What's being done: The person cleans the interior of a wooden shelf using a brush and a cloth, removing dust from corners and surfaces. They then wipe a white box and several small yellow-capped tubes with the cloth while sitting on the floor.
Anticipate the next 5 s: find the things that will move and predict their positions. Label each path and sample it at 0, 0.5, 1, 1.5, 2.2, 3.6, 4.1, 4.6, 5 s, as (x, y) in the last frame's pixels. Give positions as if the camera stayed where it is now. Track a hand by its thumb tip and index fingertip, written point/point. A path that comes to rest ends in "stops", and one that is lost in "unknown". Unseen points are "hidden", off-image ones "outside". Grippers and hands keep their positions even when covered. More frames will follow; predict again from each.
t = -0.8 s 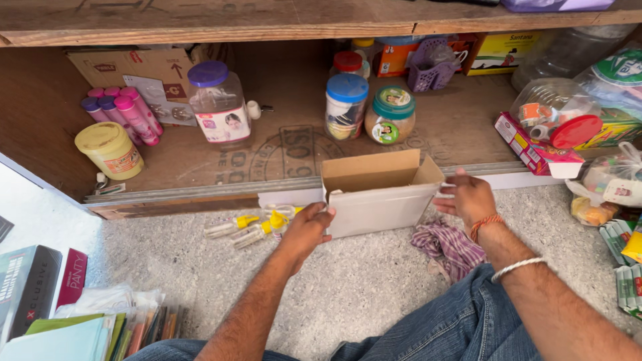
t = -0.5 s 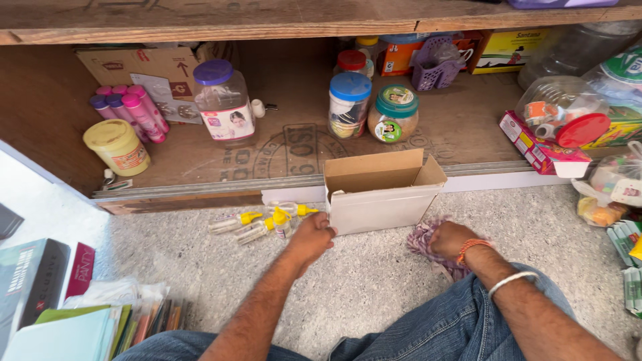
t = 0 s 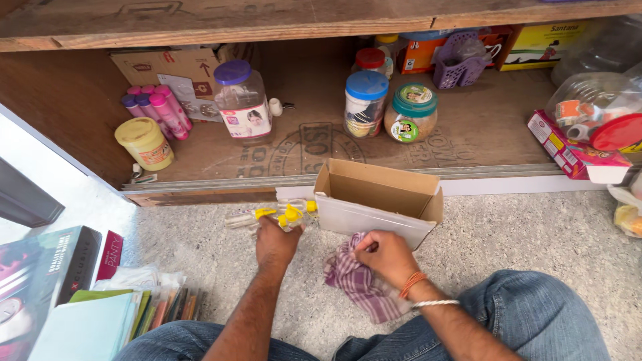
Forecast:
white cardboard box: (377, 204) (389, 187) stops
purple checked cloth: (359, 279) (367, 271) (357, 243) (358, 237) (371, 245) (379, 255) (377, 253) (380, 254) (381, 249)
small clear yellow-capped tube: (284, 218) (277, 222) (330, 240) (339, 229) (351, 231) (353, 251) (355, 239) (357, 233) (361, 236)
left hand: (303, 228)/(273, 221) (297, 228)/(274, 222) (338, 249)/(319, 239) (346, 236)/(334, 226) (348, 236)/(352, 219) (347, 228)/(354, 241) (348, 230)/(347, 237) (352, 231)/(347, 234) (350, 229)/(359, 235)
right hand: (357, 254)/(361, 250) (376, 240)/(379, 225) (363, 227)/(356, 220) (359, 228)/(350, 221) (378, 219)/(365, 204) (376, 224)/(363, 221) (371, 223)/(359, 222) (369, 221)/(360, 222) (382, 222)/(368, 219)

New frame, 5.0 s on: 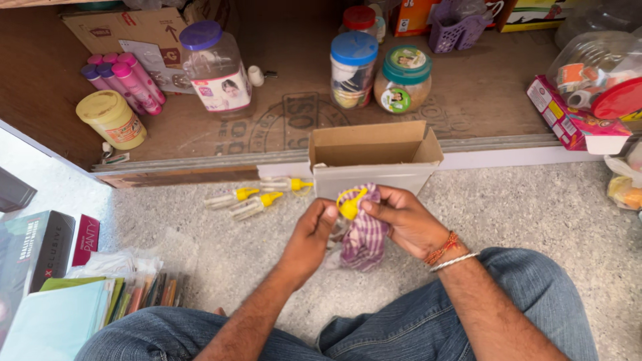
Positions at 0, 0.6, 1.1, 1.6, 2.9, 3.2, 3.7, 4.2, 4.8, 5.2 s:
purple checked cloth: (363, 231) (356, 237) (351, 235) (347, 234) (364, 230) (364, 235) (364, 219) (369, 231) (371, 222) (363, 222)
small clear yellow-capped tube: (343, 217) (338, 221) (339, 212) (323, 206) (338, 213) (336, 213) (333, 216) (339, 242) (340, 219) (337, 218)
left hand: (333, 209)/(343, 216) (320, 199)/(334, 216) (340, 212)/(329, 210) (341, 212)/(323, 200) (355, 224)/(349, 201) (354, 225)/(349, 202) (352, 231)/(341, 210) (347, 221)/(353, 242) (356, 237)/(350, 216) (355, 239)/(337, 212)
right hand: (367, 202)/(353, 199) (365, 206)/(347, 200) (358, 205)/(346, 198) (360, 206)/(347, 202) (367, 202)/(358, 194) (367, 205)/(359, 203) (372, 210)/(357, 174) (372, 210)/(360, 166) (379, 193)/(373, 173) (371, 203)/(361, 175)

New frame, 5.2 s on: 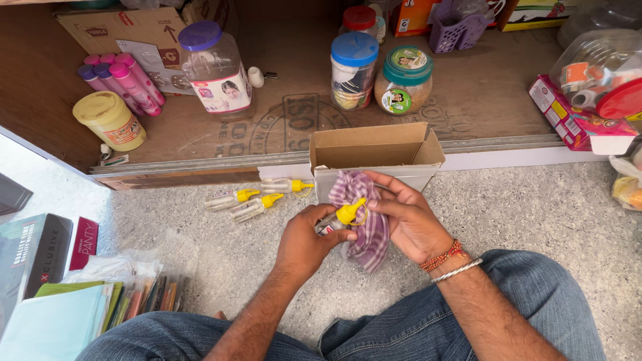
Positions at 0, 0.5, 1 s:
purple checked cloth: (365, 223) (358, 225) (351, 221)
small clear yellow-capped tube: (339, 219) (333, 210) (328, 209)
left hand: (358, 240)/(339, 212) (353, 228)/(326, 203) (338, 227)/(323, 211)
right hand: (374, 204)/(363, 175) (368, 206)/(360, 182) (343, 214)/(344, 192)

